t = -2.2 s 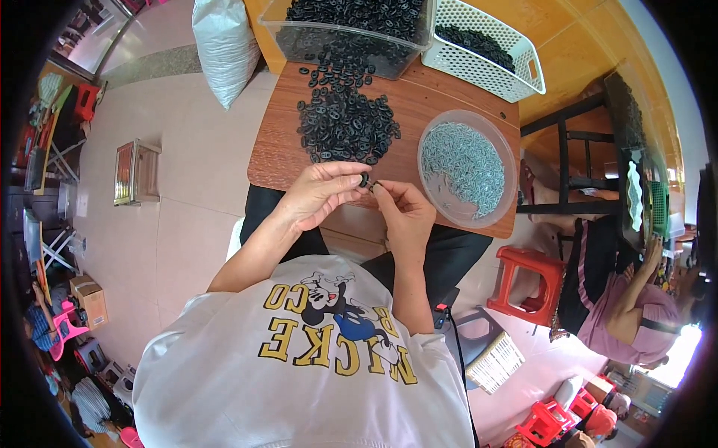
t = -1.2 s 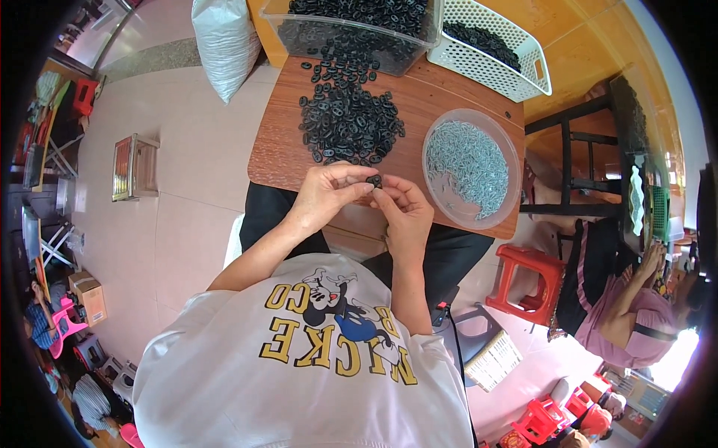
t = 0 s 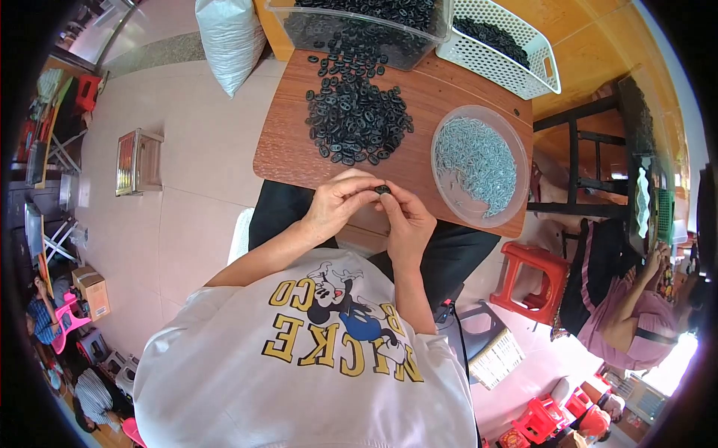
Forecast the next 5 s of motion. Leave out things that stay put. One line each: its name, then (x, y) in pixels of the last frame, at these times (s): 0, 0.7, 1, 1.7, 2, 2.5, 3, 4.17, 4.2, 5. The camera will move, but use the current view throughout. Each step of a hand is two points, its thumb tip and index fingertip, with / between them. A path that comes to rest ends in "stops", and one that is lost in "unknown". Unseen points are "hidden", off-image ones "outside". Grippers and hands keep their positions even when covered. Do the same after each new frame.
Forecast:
black oval plastic piece: (381, 189) (411, 137) hidden hidden hidden hidden hidden hidden hidden hidden
black oval plastic piece: (383, 190) (411, 138) hidden hidden hidden hidden hidden hidden hidden hidden
black oval plastic piece: hidden hidden hidden hidden (371, 161) (356, 172) (347, 145) (402, 222) (401, 220) (407, 222)
left hand: (372, 197)/(379, 184) (400, 135)/(408, 127) (534, 34)/outside (317, 144)/(321, 135) (313, 146)/(316, 137) (302, 153)/(305, 146) (299, 155)/(302, 148) (467, 185)/(472, 181) (468, 186)/(472, 182) (479, 184)/(485, 179)
right hand: (384, 197)/(388, 182) (409, 214)/(411, 202) (424, 216)/(424, 205) (451, 187)/(454, 184) (380, 172)/(381, 167) (361, 176)/(362, 167) (349, 152)/(354, 140) (403, 224)/(399, 217) stops

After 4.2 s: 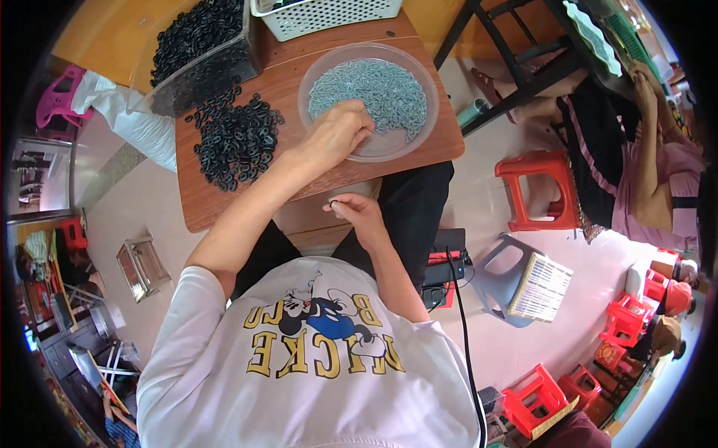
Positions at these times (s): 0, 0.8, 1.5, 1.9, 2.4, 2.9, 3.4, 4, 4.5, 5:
black oval plastic piece: (332, 203) (337, 202) (308, 186) (305, 190) (304, 190) (308, 207) (303, 201) (283, 193) stops
small metal spring pin: hidden (373, 118) (299, 188) (302, 193) (303, 193) (307, 211) (300, 201) (278, 191) (274, 193) hidden
left hand: (366, 134)/(369, 128) (370, 126)/(374, 118) (286, 184)/(288, 177) (293, 190)/(293, 184) (295, 191)/(298, 185) (300, 206)/(301, 190) (264, 188)/(261, 182) (263, 192)/(262, 185) stops
right hand: (335, 204)/(330, 200) (336, 207)/(334, 202) (312, 190)/(309, 177) (311, 193)/(308, 182) (309, 194)/(308, 186) (311, 210)/(312, 205) (308, 202)/(309, 196) (287, 193)/(286, 187) (280, 194)/(279, 188) (283, 197)/(282, 192)

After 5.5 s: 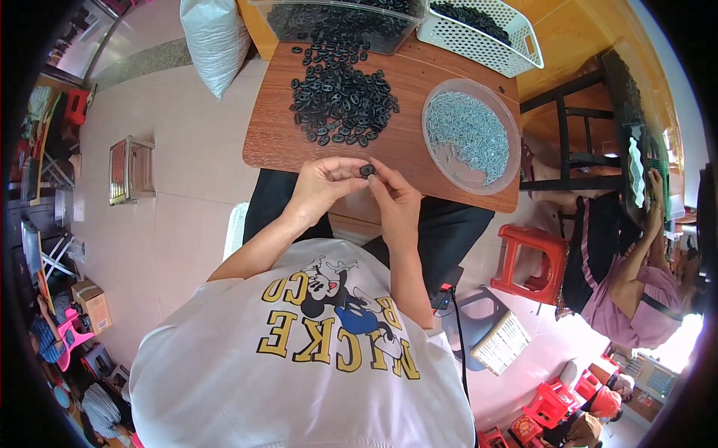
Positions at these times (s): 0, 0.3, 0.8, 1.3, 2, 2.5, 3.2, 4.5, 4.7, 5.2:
black oval plastic piece: (368, 172) (368, 174) (365, 177) (379, 177) (462, 91) hidden hidden hidden hidden hidden
black oval plastic piece: (367, 170) (366, 172) (363, 176) (377, 176) (465, 90) hidden hidden hidden hidden hidden
black oval plastic piece: hidden hidden hidden hidden hidden hidden hidden (429, 188) (443, 198) (429, 208)
left hand: (362, 183)/(364, 169) (360, 185)/(365, 169) (357, 186)/(362, 171) (370, 184)/(374, 170) (462, 88)/(461, 91) (404, 102)/(407, 95) (392, 98)/(394, 92) (425, 184)/(427, 182) (436, 178)/(436, 176) (434, 143)/(437, 139)
right hand: (370, 181)/(373, 159) (369, 183)/(371, 163) (367, 185)/(370, 168) (381, 185)/(384, 169) (390, 211)/(391, 199) (397, 213)/(396, 202) (394, 214)/(392, 203) (422, 194)/(423, 188) (443, 200)/(443, 196) (429, 212)/(429, 208)

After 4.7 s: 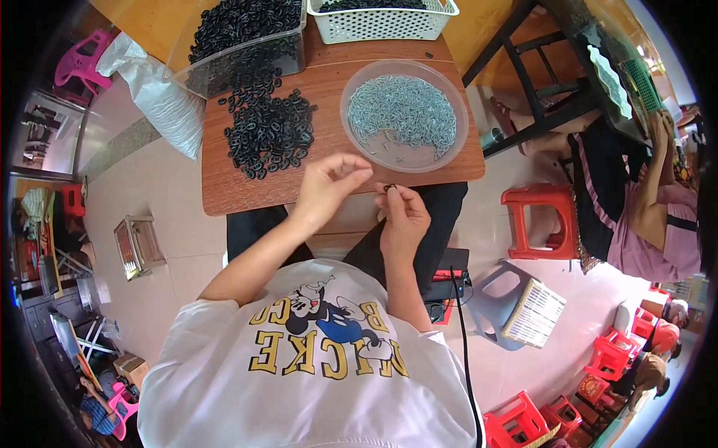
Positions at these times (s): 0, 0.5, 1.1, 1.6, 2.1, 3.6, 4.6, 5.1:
black oval plastic piece: (390, 188) (388, 202) (379, 188) (336, 181) (331, 192) (315, 191) (310, 166) (302, 168)
small metal spring pin: hidden hidden (370, 150) (328, 183) (327, 193) (310, 188) (306, 163) (297, 168)
left hand: (368, 171)/(368, 170) (368, 137)/(369, 131) (361, 147)/(367, 145) (317, 180)/(320, 172) (319, 192)/(319, 185) (288, 176)/(288, 165) (292, 169)/(295, 157) (280, 166)/(288, 156)
right hand: (390, 191)/(389, 186) (390, 206)/(389, 202) (381, 195)/(383, 183) (339, 187)/(340, 176) (332, 199)/(333, 190) (319, 193)/(318, 190) (314, 168)/(314, 160) (307, 169)/(306, 161)

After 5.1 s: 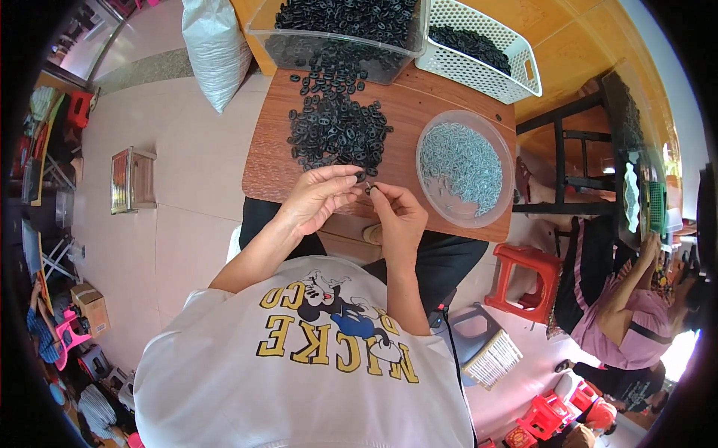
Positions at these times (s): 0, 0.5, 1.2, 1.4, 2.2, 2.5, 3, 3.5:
black oval plastic piece: (370, 189) (367, 193) (364, 192) (367, 190) (363, 200) (363, 202) hidden hidden
black oval plastic piece: (360, 177) (357, 183) (363, 188) (366, 188) (362, 199) (362, 201) hidden hidden
left hand: (348, 178)/(356, 170) (348, 181)/(358, 169) (356, 189)/(362, 179) (358, 197)/(364, 184) (353, 206)/(362, 194) (353, 209)/(360, 197) (315, 188)/(323, 175) (315, 193)/(322, 183)
right hand: (376, 193)/(376, 184) (372, 196)/(372, 189) (368, 197)/(375, 180) (370, 197)/(374, 178) (365, 207)/(367, 193) (365, 209)/(367, 195) (473, 74)/(485, 64) (331, 161)/(332, 155)

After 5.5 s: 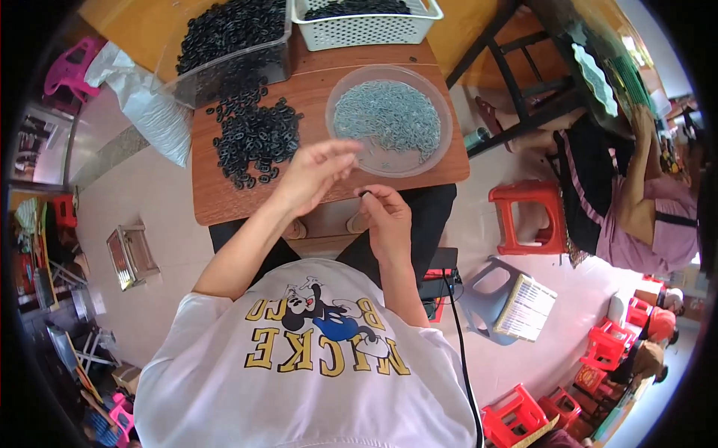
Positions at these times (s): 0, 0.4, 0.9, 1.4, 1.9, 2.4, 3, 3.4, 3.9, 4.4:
black oval plastic piece: (363, 194) (322, 187) (320, 192) (321, 198) (314, 199) (307, 205) (307, 205) (306, 208) (309, 205) (302, 208)
small metal spring pin: (360, 155) (316, 188) (316, 194) (318, 200) (311, 201) (305, 208) (304, 208) (304, 211) (306, 208) (300, 211)
left hand: (349, 156)/(356, 153) (304, 180)/(309, 178) (305, 189)/(313, 187) (311, 198)/(315, 195) (302, 199)/(303, 190) (297, 206)/(300, 197) (292, 203)/(296, 194) (296, 207)/(301, 198) (297, 205)/(300, 193) (295, 209)/(300, 191)
right hand: (363, 198)/(364, 187) (324, 192)/(323, 180) (320, 198)/(321, 186) (324, 206)/(324, 195) (317, 206)/(318, 201) (310, 209)/(312, 204) (311, 209)/(312, 204) (309, 212)/(309, 208) (312, 212)/(313, 206) (305, 212)/(305, 208)

